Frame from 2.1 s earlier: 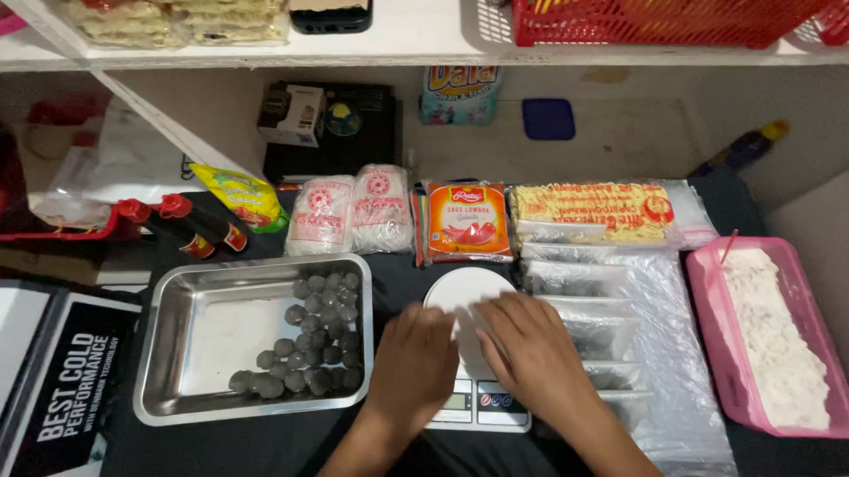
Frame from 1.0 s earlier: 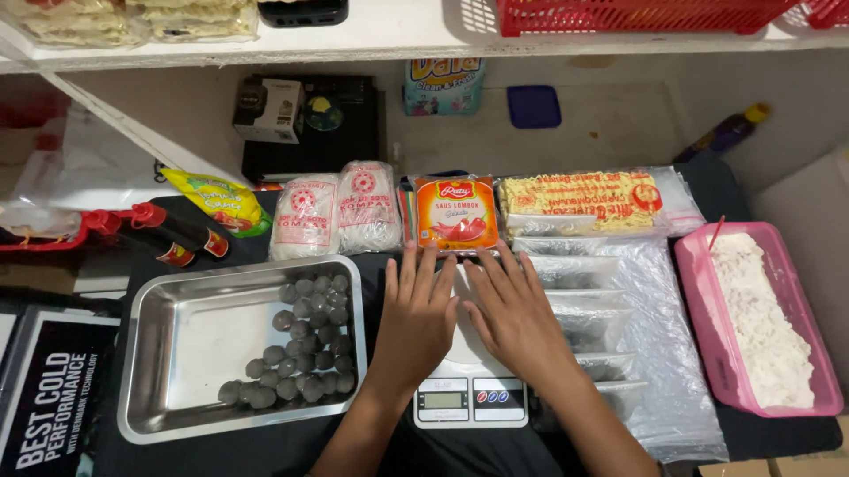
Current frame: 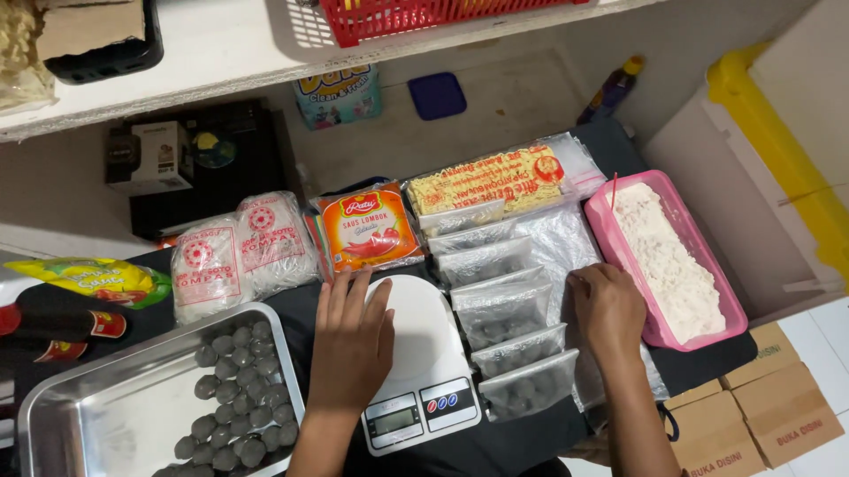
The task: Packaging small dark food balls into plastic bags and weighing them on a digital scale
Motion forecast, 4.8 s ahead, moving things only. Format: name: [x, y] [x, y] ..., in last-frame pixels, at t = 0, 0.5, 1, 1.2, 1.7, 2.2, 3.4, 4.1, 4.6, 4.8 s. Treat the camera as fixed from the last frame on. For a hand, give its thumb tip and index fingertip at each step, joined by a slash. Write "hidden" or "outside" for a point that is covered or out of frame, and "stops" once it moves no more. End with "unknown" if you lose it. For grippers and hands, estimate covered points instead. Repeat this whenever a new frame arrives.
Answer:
clear plastic bag: hidden [583, 284] [571, 271] [534, 294] [394, 280] [370, 295] [372, 298] [363, 306] [361, 307] [373, 294]
left hand: [388, 314]/[389, 284] [388, 314]/[385, 284] [396, 314]/[392, 285] [419, 331]/[414, 295] [374, 342]/[371, 321] [347, 336]/[338, 313] [399, 392]/[357, 347] [357, 367]/[334, 370] [346, 367]/[332, 397] [370, 367]/[354, 376]
right hand: [576, 278]/[576, 275] [588, 274]/[592, 271] [618, 277]/[613, 277] [596, 288]/[590, 288] [483, 277]/[413, 282] [410, 370]/[423, 312] [405, 374]/[403, 371] [418, 370]/[425, 364] [423, 366]/[423, 356] [418, 368]/[409, 356]

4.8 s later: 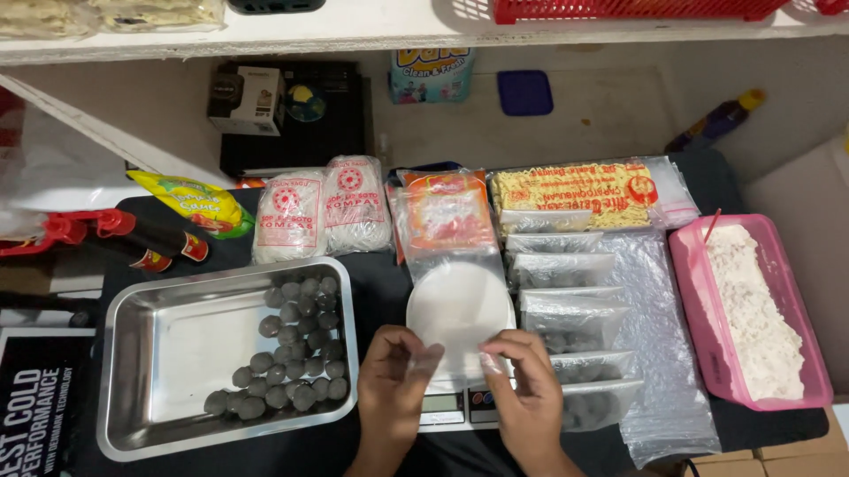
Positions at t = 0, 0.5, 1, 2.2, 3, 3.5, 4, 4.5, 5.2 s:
clear plastic bag: [454, 278] [452, 328] [462, 380] [464, 339] [466, 313] [465, 322] [475, 321] [462, 312] [462, 318]
left hand: [436, 349]/[420, 354] [460, 377]/[456, 394] [410, 410]/[404, 408] [464, 437]/[435, 332] [424, 352]/[428, 316] [413, 353]/[425, 331] [430, 348]/[437, 329] [419, 331]/[421, 313] [411, 336]/[413, 332]
right hand: [486, 362]/[481, 348] [508, 348]/[495, 345] [498, 376]/[511, 398] [514, 353]/[511, 340] [526, 343]/[530, 323] [458, 420]/[523, 354] [516, 374]/[513, 344] [502, 379]/[495, 354] [506, 370]/[508, 372]

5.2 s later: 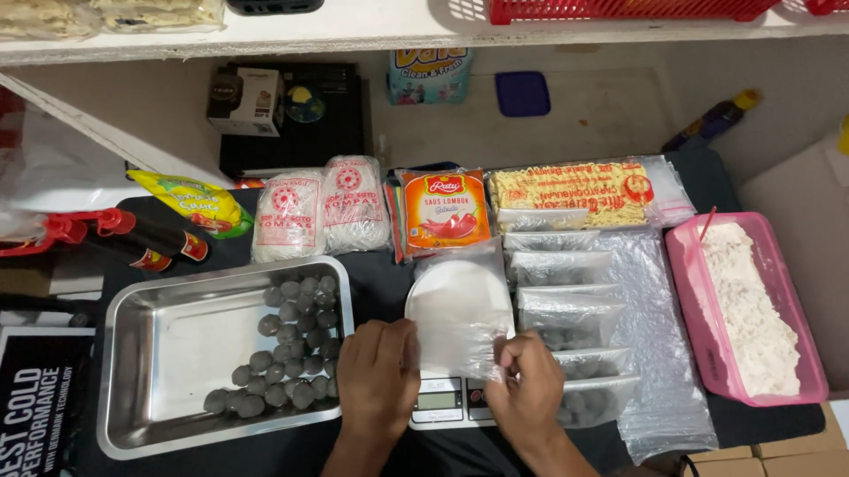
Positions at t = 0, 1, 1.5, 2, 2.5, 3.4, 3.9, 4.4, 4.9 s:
clear plastic bag: [459, 315] [433, 338] [454, 418] [464, 365] [463, 332] [463, 311] [461, 320] [440, 316] [450, 317]
left hand: [408, 334]/[411, 329] [427, 373]/[428, 350] [423, 447]/[417, 459] [429, 371]/[420, 392] [459, 394]/[431, 354] [426, 347]/[436, 352] [418, 347]/[420, 346] [422, 356]/[437, 353] [403, 356]/[436, 325]
right hand: [503, 367]/[505, 369] [461, 378]/[461, 387] [498, 400]/[517, 417] [511, 360]/[504, 373] [473, 403]/[506, 333] [517, 349]/[525, 352] [505, 343]/[518, 331] [498, 367]/[488, 330] [504, 354]/[505, 353]

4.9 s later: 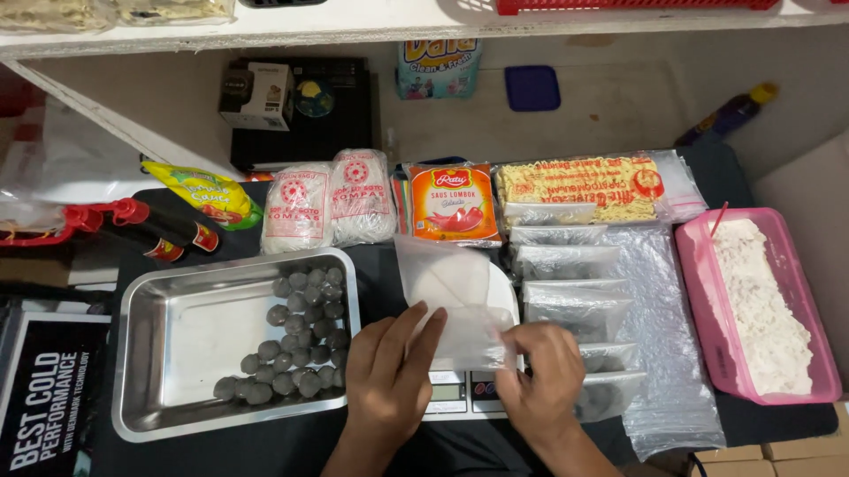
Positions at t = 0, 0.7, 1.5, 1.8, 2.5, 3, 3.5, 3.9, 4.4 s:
clear plastic bag: [454, 307] [425, 328] [437, 403] [453, 415] [461, 352] [460, 331] [466, 320] [462, 316] [454, 315]
left hand: [406, 344]/[439, 315] [414, 334]/[408, 318] [432, 411]/[409, 420] [416, 422]/[397, 435] [431, 382]/[426, 372] [462, 378]/[437, 328] [413, 351]/[436, 341] [431, 332]/[436, 334] [426, 355]/[448, 328]
right hand: [508, 346]/[508, 344] [472, 351]/[468, 341] [479, 392]/[479, 401] [474, 397]/[484, 415] [517, 367]/[492, 349] [489, 366]/[502, 328] [525, 337]/[540, 332] [513, 357]/[527, 354] [486, 339]/[500, 324]

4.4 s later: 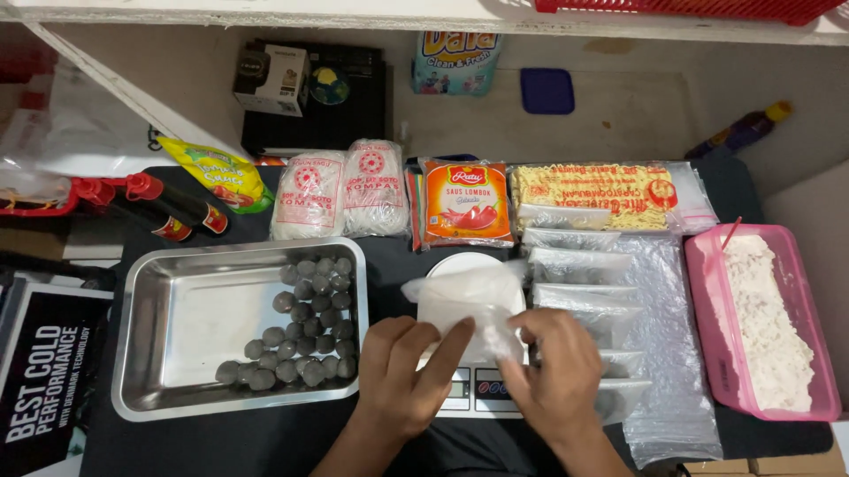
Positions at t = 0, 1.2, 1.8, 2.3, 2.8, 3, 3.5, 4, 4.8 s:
clear plastic bag: [471, 311] [471, 322] [472, 318] [449, 327] [471, 347] [468, 336] [451, 318] [462, 317] [472, 313]
left hand: [445, 350]/[467, 324] [423, 343]/[439, 344] [415, 358]/[442, 311] [422, 320]/[418, 303] [400, 359]/[454, 340] [406, 363]/[435, 329] [403, 364]/[412, 298] [424, 331]/[435, 294] [433, 356]/[444, 349]
right hand: [500, 338]/[515, 324] [526, 346]/[533, 335] [517, 342]/[523, 321] [466, 358]/[514, 312] [522, 314]/[527, 289] [537, 308]/[541, 280] [485, 353]/[498, 330] [493, 338]/[493, 303] [509, 301]/[495, 274]

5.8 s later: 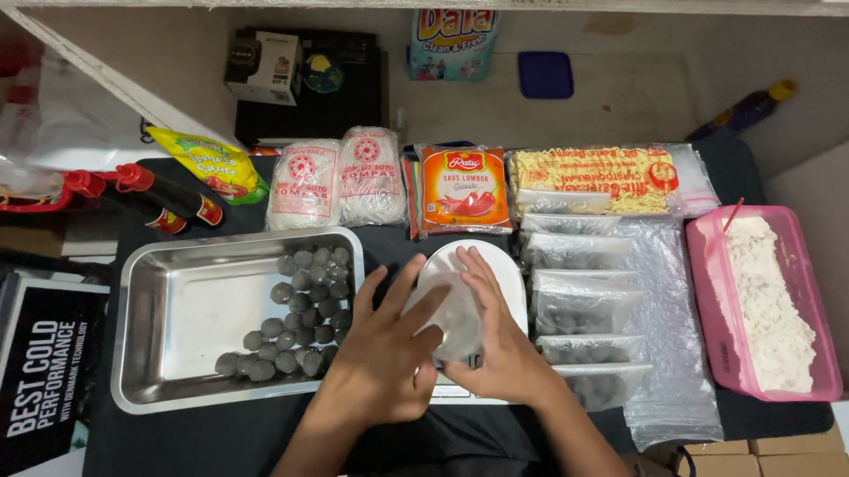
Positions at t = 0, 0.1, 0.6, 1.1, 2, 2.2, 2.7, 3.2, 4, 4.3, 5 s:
handful of small dark food balls: [257, 358] [257, 358] [257, 358] [257, 358] [257, 358] [257, 358] [257, 358] [247, 355] [296, 292] [252, 314] [298, 322]
left hand: [424, 367]/[435, 341] [427, 365]/[433, 347] [484, 379]/[459, 340] [464, 350]/[444, 338] [431, 316]/[437, 294] [418, 308]/[426, 299] [360, 307]/[362, 288] [304, 338]/[265, 315] [323, 283]/[312, 264] [266, 308]/[265, 290] [334, 318]/[323, 298]
right hand: [443, 356]/[457, 274] [434, 355]/[452, 275] [431, 368]/[449, 293] [433, 337]/[493, 288] [432, 350]/[483, 299] [429, 368]/[505, 292] [443, 337]/[491, 282] stops

